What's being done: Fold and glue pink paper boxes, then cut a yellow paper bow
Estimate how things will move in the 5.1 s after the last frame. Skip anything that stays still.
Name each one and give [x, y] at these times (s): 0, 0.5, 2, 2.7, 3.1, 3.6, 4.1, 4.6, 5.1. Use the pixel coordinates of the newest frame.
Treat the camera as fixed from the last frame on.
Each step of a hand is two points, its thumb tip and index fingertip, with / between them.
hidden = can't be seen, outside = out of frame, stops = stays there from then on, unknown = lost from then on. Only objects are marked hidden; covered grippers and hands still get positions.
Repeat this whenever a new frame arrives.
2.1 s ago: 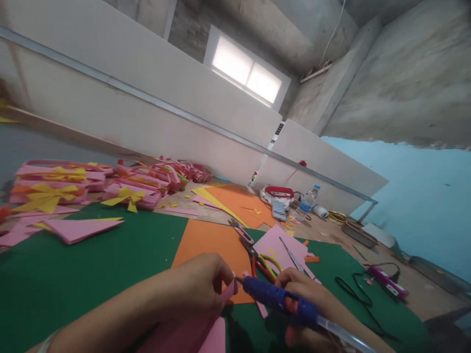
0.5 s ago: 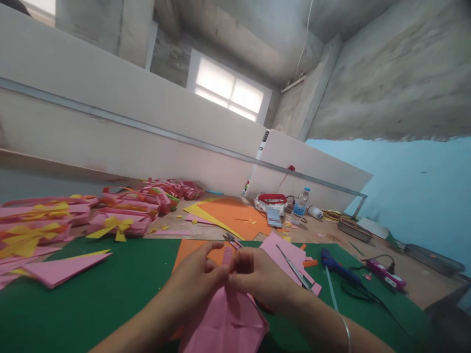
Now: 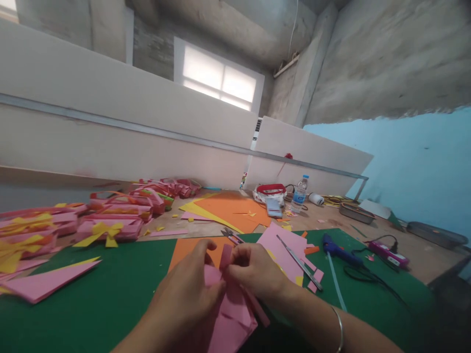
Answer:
folded pink paper box: [228, 312] [222, 316] [220, 321] [213, 321] [213, 321] [213, 321] [214, 323] [211, 326] [211, 338]
left hand: [220, 276]/[217, 252] [219, 268]/[221, 277] [222, 265]/[227, 268] [224, 266]/[228, 278] [226, 266]/[226, 282] [225, 266]/[228, 278] [225, 267]/[230, 279] [224, 270]/[228, 280] [226, 292]/[233, 283]
right hand: [233, 275]/[227, 274] [232, 270]/[226, 266] [230, 259]/[225, 256] [231, 260]/[224, 263] [234, 260]/[224, 265] [234, 262]/[225, 273] [234, 263]/[228, 273] [236, 266]/[231, 279] [231, 294]/[238, 311]

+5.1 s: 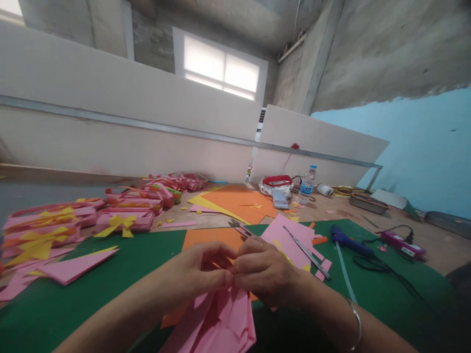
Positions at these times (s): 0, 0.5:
left hand: [232, 278]/[239, 270] [235, 278]/[243, 260]

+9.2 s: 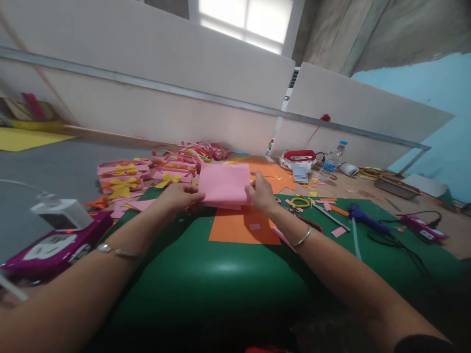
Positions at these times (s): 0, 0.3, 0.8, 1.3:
pink paper sheet: [224, 184] [223, 188] [208, 153] [247, 210]
red-handled pliers: [304, 219] [304, 219] [304, 219] [313, 213]
left hand: [208, 194]/[206, 198] [208, 191]/[205, 190] [194, 171]/[183, 159] [236, 219]/[223, 208]
right hand: [248, 189]/[249, 175] [246, 192]/[247, 178] [257, 244]/[249, 222] [296, 240]/[285, 220]

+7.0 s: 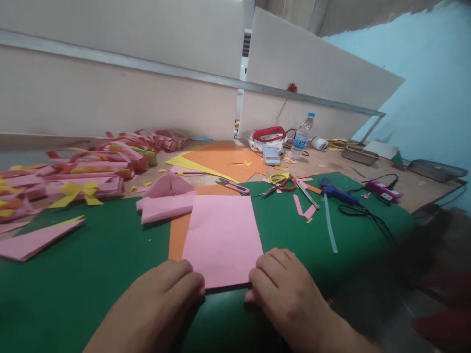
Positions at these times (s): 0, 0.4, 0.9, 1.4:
left hand: [200, 292]/[196, 309] [203, 273]/[191, 292] [192, 300]/[211, 298] [197, 303]/[204, 290]
right hand: [253, 279]/[257, 293] [253, 265]/[257, 271] [262, 282]/[253, 274] [272, 279]/[256, 277]

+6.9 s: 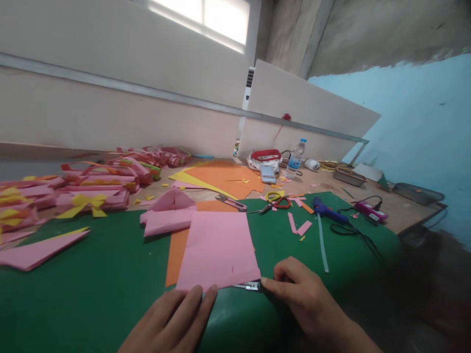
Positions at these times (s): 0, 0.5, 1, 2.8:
silver craft knife: [249, 286] [235, 292] [227, 297] [317, 238]
right hand: [272, 288]/[269, 291] [257, 294]/[245, 293] [247, 300]/[235, 299] [244, 277]/[246, 285]

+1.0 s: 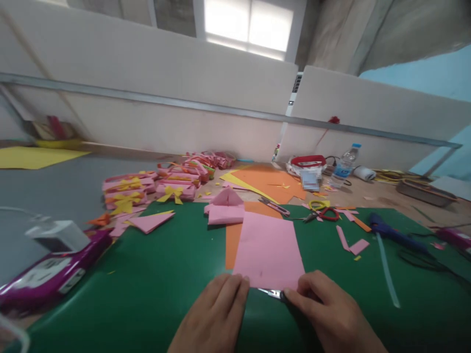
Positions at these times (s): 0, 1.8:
silver craft knife: [275, 293] [381, 259]
right hand: [298, 303]/[285, 298] [292, 280]/[294, 288]

